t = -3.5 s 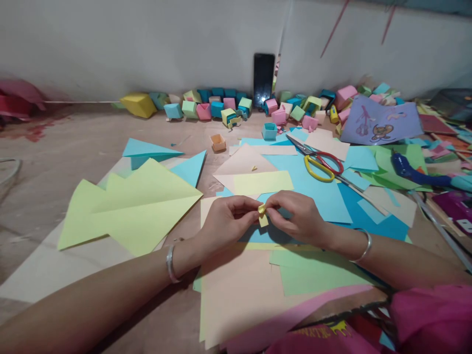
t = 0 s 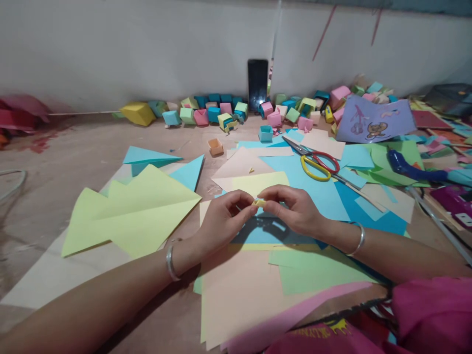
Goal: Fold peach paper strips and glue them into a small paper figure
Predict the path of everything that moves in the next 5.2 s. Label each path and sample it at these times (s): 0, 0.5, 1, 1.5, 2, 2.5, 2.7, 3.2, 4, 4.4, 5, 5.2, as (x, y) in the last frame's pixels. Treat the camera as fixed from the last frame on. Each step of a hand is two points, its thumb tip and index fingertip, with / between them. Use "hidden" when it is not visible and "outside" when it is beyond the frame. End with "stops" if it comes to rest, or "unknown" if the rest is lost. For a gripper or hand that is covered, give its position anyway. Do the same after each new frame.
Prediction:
small folded yellow paper figure: (260, 204) (258, 202) (261, 207) (256, 202) (260, 216) (259, 209) (259, 208) (258, 211) (258, 211) stops
left hand: (261, 207)/(258, 212) (262, 211)/(257, 228) (253, 204)/(255, 210) (260, 203)/(257, 208) (264, 210)/(263, 220) (261, 207)/(262, 212) (261, 208)/(262, 216) (262, 215)/(263, 221) (268, 221)/(265, 221) (268, 224)/(265, 223) (270, 223)/(266, 218) (262, 205)/(262, 215)
right hand: (264, 205)/(260, 203) (268, 225)/(263, 225) (264, 209)/(269, 204) (269, 213)/(260, 211) (274, 219)/(266, 227) (265, 216)/(266, 217) (265, 215)/(266, 215) (265, 217)/(268, 215) (265, 216)/(269, 210) (269, 221)/(270, 213) (272, 218)/(276, 218) (270, 213)/(271, 210)

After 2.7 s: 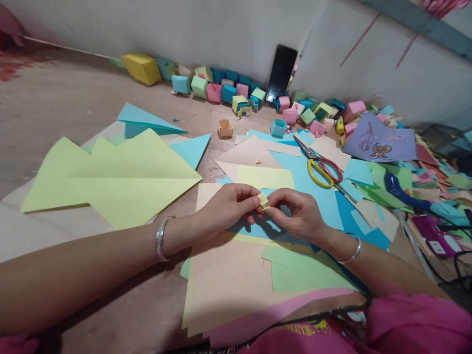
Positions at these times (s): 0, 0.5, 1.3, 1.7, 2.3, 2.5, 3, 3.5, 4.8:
small folded yellow paper figure: (263, 201) (263, 204) (263, 204) (264, 207) (267, 205) (267, 206) (263, 197) (263, 204) (255, 221)
left hand: (267, 202)/(265, 210) (268, 208)/(267, 215) (273, 216)/(268, 215) (271, 218)/(267, 218) (274, 218)/(269, 212) (271, 198)/(267, 209) (266, 202)/(262, 201) (266, 206)/(263, 204) (248, 219)/(246, 224)
right hand: (268, 209)/(269, 209) (268, 211)/(271, 210) (268, 210)/(274, 205) (271, 215)/(276, 208) (275, 214)/(282, 214) (273, 208)/(276, 206) (270, 207)/(270, 200) (266, 211)/(263, 199) (265, 218)/(262, 221)

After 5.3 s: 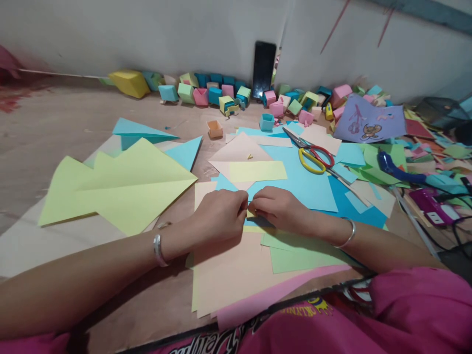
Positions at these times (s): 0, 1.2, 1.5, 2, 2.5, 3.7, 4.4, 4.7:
small folded yellow paper figure: (250, 211) hidden hidden (253, 196) (261, 234) (255, 227) (260, 202) (253, 200)
long peach paper strip: (271, 142) (271, 142) (271, 142) (271, 142) (271, 142) (271, 142) (243, 140) (241, 135)
peach square paper sheet: (240, 151) (240, 151) (240, 151) (240, 151) (240, 151) (274, 134) (209, 149) (209, 149)
yellow paper rectangle: (257, 171) (257, 171) (257, 171) (257, 171) (257, 171) (279, 157) (205, 172) (205, 172)
left hand: (242, 211)/(241, 214) (243, 211)/(238, 219) (245, 210)/(239, 223) (260, 205)/(258, 198) (265, 246)/(273, 243) (260, 238)/(274, 238) (253, 209)/(260, 203) (237, 203)/(257, 196)
right hand: (257, 208)/(254, 215) (256, 217)/(268, 222) (256, 216)/(267, 221) (262, 199)/(259, 200) (313, 151)/(306, 149) (288, 155)/(288, 146) (255, 142)/(256, 137) (252, 144)/(255, 137)

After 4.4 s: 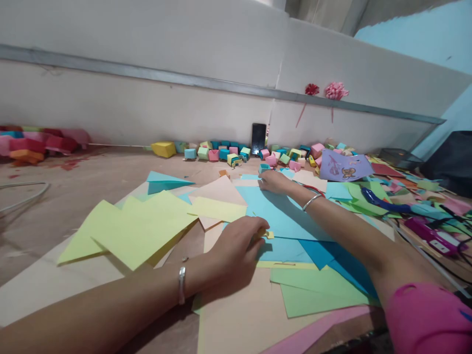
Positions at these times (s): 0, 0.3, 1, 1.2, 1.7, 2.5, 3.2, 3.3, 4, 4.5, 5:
long peach paper strip: (249, 183) (247, 179) (277, 212) (282, 231) (262, 258) (261, 262) (262, 260) stops
left hand: (261, 239)/(267, 232) (246, 235)/(264, 226) (266, 219)/(255, 207) (262, 222)/(260, 224) (227, 279)/(232, 282) (231, 271)/(234, 275) (238, 266)/(229, 276) (240, 265)/(230, 276) (238, 260)/(225, 275) stops
right hand: (258, 184)/(259, 180) (256, 186)/(257, 180) (275, 217)/(286, 219) (288, 236)/(295, 237) (295, 262)/(298, 265) (292, 255)/(298, 265) (291, 256)/(301, 261) (292, 256)/(302, 262) (294, 252)/(304, 259) stops

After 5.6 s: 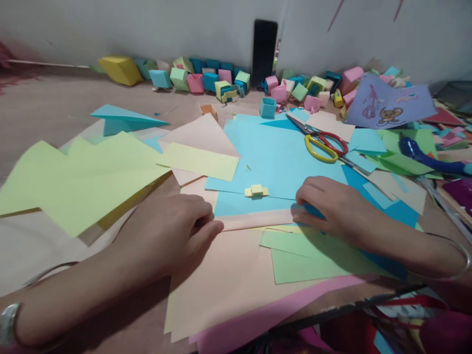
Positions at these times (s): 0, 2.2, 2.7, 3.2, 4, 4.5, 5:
right hand: (296, 210)/(304, 212) (303, 242)/(289, 236) (310, 250)/(296, 244) (312, 248)/(292, 243) (313, 246)/(295, 242) (312, 242)/(292, 241) (311, 249)/(295, 246)

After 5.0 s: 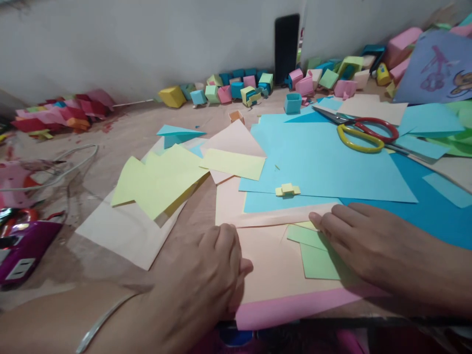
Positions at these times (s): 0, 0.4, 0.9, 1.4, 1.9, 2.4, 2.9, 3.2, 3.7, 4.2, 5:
long peach paper strip: (278, 216) (280, 216) (280, 216) (282, 215) (284, 214) (284, 215) (285, 215) (285, 216) (285, 217) (293, 218) (302, 215)
left hand: (240, 260)/(233, 251) (254, 273)/(255, 227) (263, 274)/(266, 223) (240, 265)/(209, 253) (258, 222)/(256, 214) (257, 221)/(251, 217) (257, 222)/(261, 221) (264, 224)/(267, 213) (267, 216)/(265, 221) (281, 216)/(277, 230) (275, 218)/(277, 228)
right hand: (346, 245)/(327, 241) (345, 242)/(328, 240) (345, 241)/(338, 246) unknown

